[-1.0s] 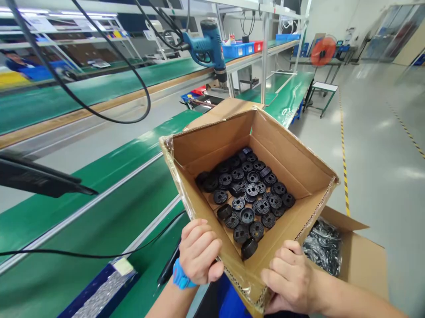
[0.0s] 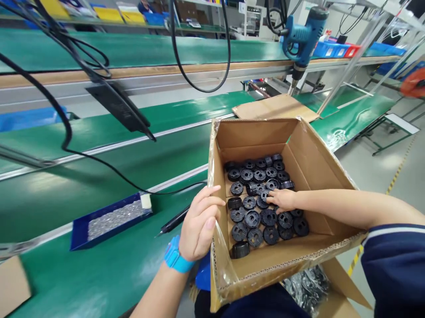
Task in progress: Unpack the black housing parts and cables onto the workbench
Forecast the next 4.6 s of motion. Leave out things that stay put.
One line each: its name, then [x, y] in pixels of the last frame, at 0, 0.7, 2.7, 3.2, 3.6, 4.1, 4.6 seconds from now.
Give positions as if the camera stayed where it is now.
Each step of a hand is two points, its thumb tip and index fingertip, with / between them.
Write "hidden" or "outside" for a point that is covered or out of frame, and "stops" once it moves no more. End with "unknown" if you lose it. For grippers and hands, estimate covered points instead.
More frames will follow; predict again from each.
open cardboard box of black housings: [272, 208] [256, 195] outside outside outside outside [234, 301]
left hand: [211, 216]/[218, 226] [209, 216]/[217, 224] [229, 275]/[217, 276] [236, 308]/[229, 307] [203, 290]/[206, 276] outside outside

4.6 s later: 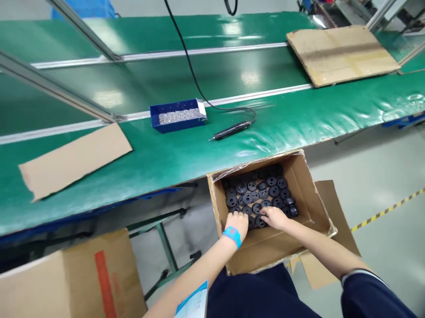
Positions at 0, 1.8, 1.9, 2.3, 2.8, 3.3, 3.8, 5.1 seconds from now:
blue bin of screws: [178, 115] [178, 115] [178, 115] [178, 115] [178, 115] [178, 115] [207, 107] [212, 107]
black electric screwdriver: [232, 131] [232, 131] [232, 131] [232, 131] [232, 131] [228, 132] [247, 126] [250, 126]
round black housing: hidden [189, 170] [183, 168] [166, 162] [165, 149] [174, 146] stops
pair of round black housings: hidden [233, 157] [207, 156] [192, 152] [191, 142] [194, 140] stops
left hand: [245, 224]/[245, 220] [205, 171]/[181, 166] unknown
right hand: [262, 217]/[261, 216] [230, 171]/[229, 157] [206, 162]/[204, 155] [190, 142]/[190, 148] [197, 155]/[189, 140] [233, 133]/[227, 128] [249, 129]/[246, 123] [272, 191]/[281, 178]

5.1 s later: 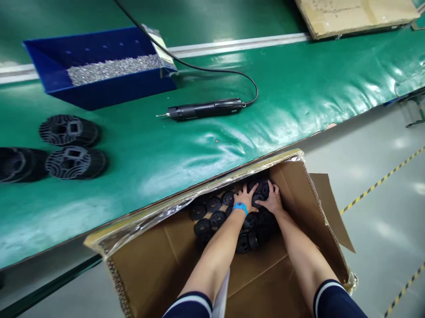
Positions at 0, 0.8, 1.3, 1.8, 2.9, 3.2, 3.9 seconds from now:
handful of round black housings: hidden hidden hidden hidden [67, 236] outside outside
pair of round black housings: [263, 190] [264, 186] [264, 186] [263, 187] [103, 246] [97, 156] outside
left hand: [257, 213]/[256, 184] [254, 210]/[251, 187] [253, 211]/[252, 190] [249, 206]/[251, 189] [72, 291]/[78, 270] outside outside
right hand: [258, 201]/[269, 181] [257, 194]/[264, 180] [257, 195]/[263, 184] [259, 196]/[262, 186] [139, 269]/[179, 189] [120, 179]/[134, 146] [32, 171]/[38, 128]

